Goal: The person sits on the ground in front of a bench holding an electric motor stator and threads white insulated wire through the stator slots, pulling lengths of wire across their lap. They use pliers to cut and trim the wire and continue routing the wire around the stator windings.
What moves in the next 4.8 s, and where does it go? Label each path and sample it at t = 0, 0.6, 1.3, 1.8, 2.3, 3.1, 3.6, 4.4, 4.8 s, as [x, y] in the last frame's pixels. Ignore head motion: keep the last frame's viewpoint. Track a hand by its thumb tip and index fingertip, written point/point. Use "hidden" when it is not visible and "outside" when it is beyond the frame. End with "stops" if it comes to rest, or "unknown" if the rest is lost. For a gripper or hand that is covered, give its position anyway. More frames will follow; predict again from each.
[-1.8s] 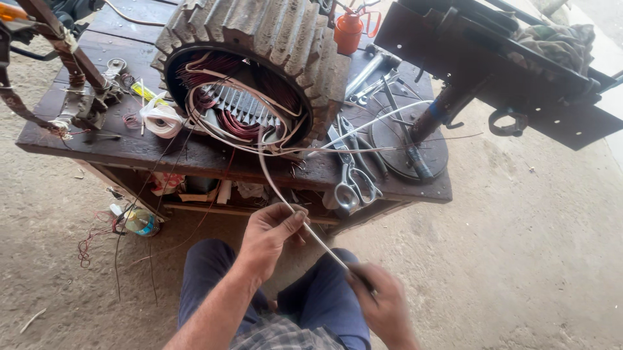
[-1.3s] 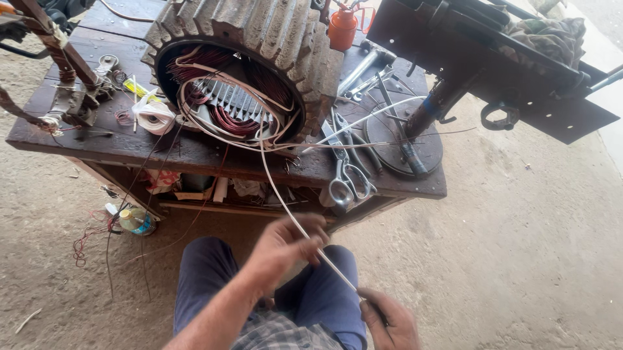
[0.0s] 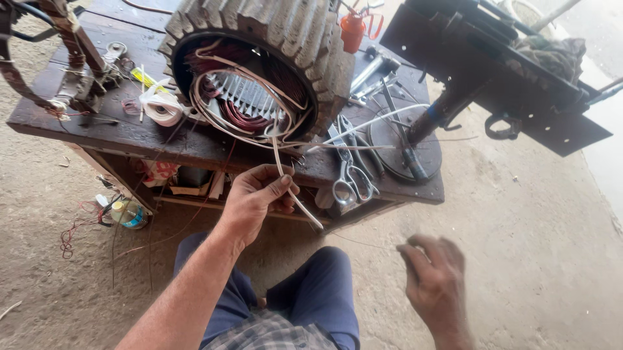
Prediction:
white-sleeved copper lead wire: [295, 199] [235, 193] [232, 183] [240, 179] [253, 177] [231, 131] [290, 128] [296, 136] [305, 145]
left hand: [288, 177]/[289, 167] [301, 223]/[305, 210] [265, 202]/[268, 187] [263, 206]/[265, 193] [274, 205]/[278, 191] [268, 150]/[274, 141] [281, 130]/[282, 127] [271, 167]/[284, 126] [279, 131]/[274, 127]
right hand: [402, 258]/[399, 251] [353, 177]/[355, 174] [345, 181]/[345, 178] [277, 208]/[282, 187] [283, 182]/[287, 161] [287, 148]/[283, 143] [360, 91]/[354, 87] [396, 92]/[391, 96] [405, 103]/[405, 104]

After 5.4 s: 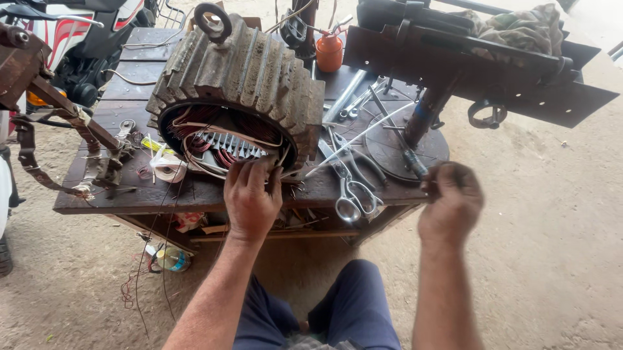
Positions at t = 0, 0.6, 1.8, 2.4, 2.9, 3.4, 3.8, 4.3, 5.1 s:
white-sleeved copper lead wire: [302, 178] [334, 167] [342, 168] [334, 171] [340, 168] stops
left hand: [281, 167]/[271, 162] [267, 173]/[257, 162] [289, 161]/[281, 159] [287, 162]/[252, 142] [278, 159]/[256, 142] [285, 155]/[256, 144] [284, 156]/[273, 151] [284, 161]/[273, 143] [285, 153]/[271, 153]
right hand: [445, 161]/[440, 164] [473, 138]/[469, 141] [519, 161]/[514, 165] [509, 190]/[498, 195] [500, 182]/[495, 184] [508, 188]/[497, 194] [512, 187]/[502, 192] [505, 193]/[495, 197] [507, 192]/[495, 197]

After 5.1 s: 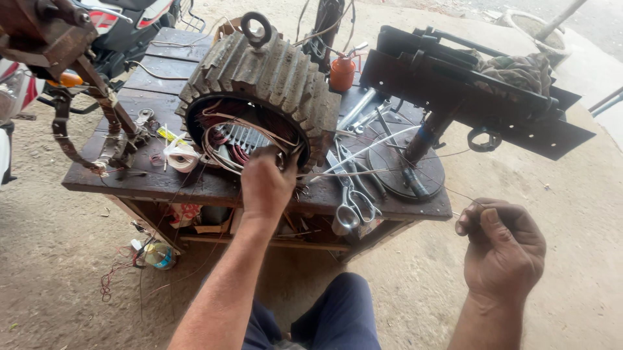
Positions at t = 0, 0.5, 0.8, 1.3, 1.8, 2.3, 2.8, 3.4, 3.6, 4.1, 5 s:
large metal scissors: [348, 188] [348, 188] [348, 188] [348, 188] [350, 200] [360, 223] [383, 296] [388, 235] [390, 229] [390, 234] [383, 204]
white-sleeved copper lead wire: [350, 174] [348, 175] [350, 173] [343, 176] [337, 174] [323, 175] [329, 174] [333, 175] stops
left hand: [297, 156]/[283, 154] [292, 152]/[283, 155] [291, 151]/[283, 153] [295, 159]/[273, 151] [336, 175]/[335, 162] [379, 146]/[384, 145] [390, 147]/[402, 149] [391, 163]/[397, 153] [392, 165]/[401, 157] [393, 164]/[401, 157] [367, 154]/[372, 142]
right hand: [498, 208]/[487, 211] [488, 203]/[483, 200] [515, 226]/[509, 235] [443, 270]/[436, 270] [354, 215]/[360, 202] [360, 233]/[367, 231] [376, 327]/[362, 308] [383, 257]/[366, 269] [387, 254]/[369, 267] [382, 265]/[368, 275] [384, 242]/[396, 251]

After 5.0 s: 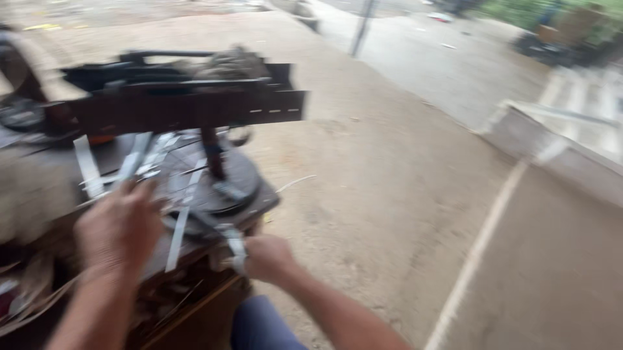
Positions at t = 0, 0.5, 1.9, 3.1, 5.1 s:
large metal scissors: [216, 228] [183, 207] [177, 215] stops
left hand: [150, 201]/[150, 185] [134, 158]/[140, 165] outside outside unknown
right hand: [234, 263]/[252, 261] [205, 225]/[209, 224] outside/[190, 348] outside [237, 207]/[234, 207]

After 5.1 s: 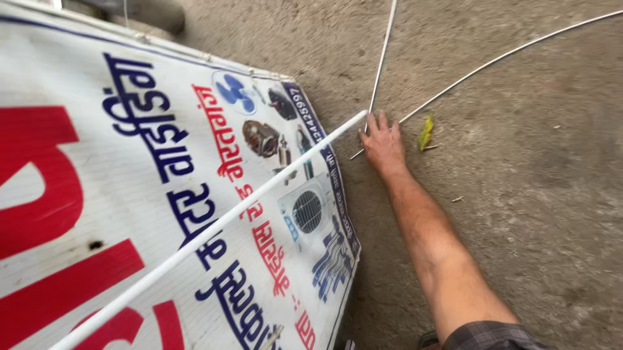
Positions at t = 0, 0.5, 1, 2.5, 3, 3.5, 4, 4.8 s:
thicker white insulation sleeve: [383, 58] [438, 96] [524, 281] hidden outside outside outside hidden
thin white insulation sleeve: [487, 64] [501, 109] [554, 332] hidden outside outside outside hidden
right hand: [353, 128]/[349, 118] [353, 155]/[351, 159] [379, 308]/[386, 301] unknown

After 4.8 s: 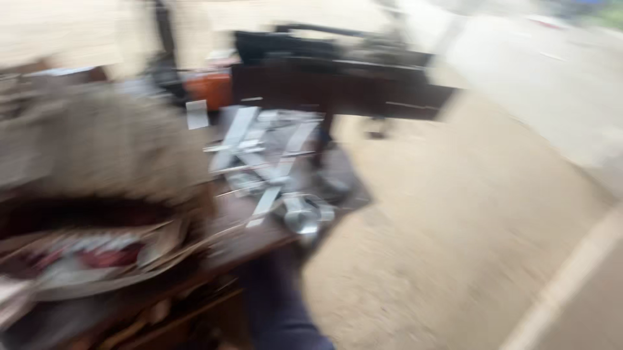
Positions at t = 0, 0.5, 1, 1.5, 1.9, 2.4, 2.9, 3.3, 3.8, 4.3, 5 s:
large metal scissors: [290, 197] [290, 197] [290, 197] [287, 192] [313, 191] [323, 212] [241, 341] outside outside outside outside
left hand: [84, 283]/[87, 278] [47, 340]/[50, 331] outside outside outside outside outside outside outside outside outside

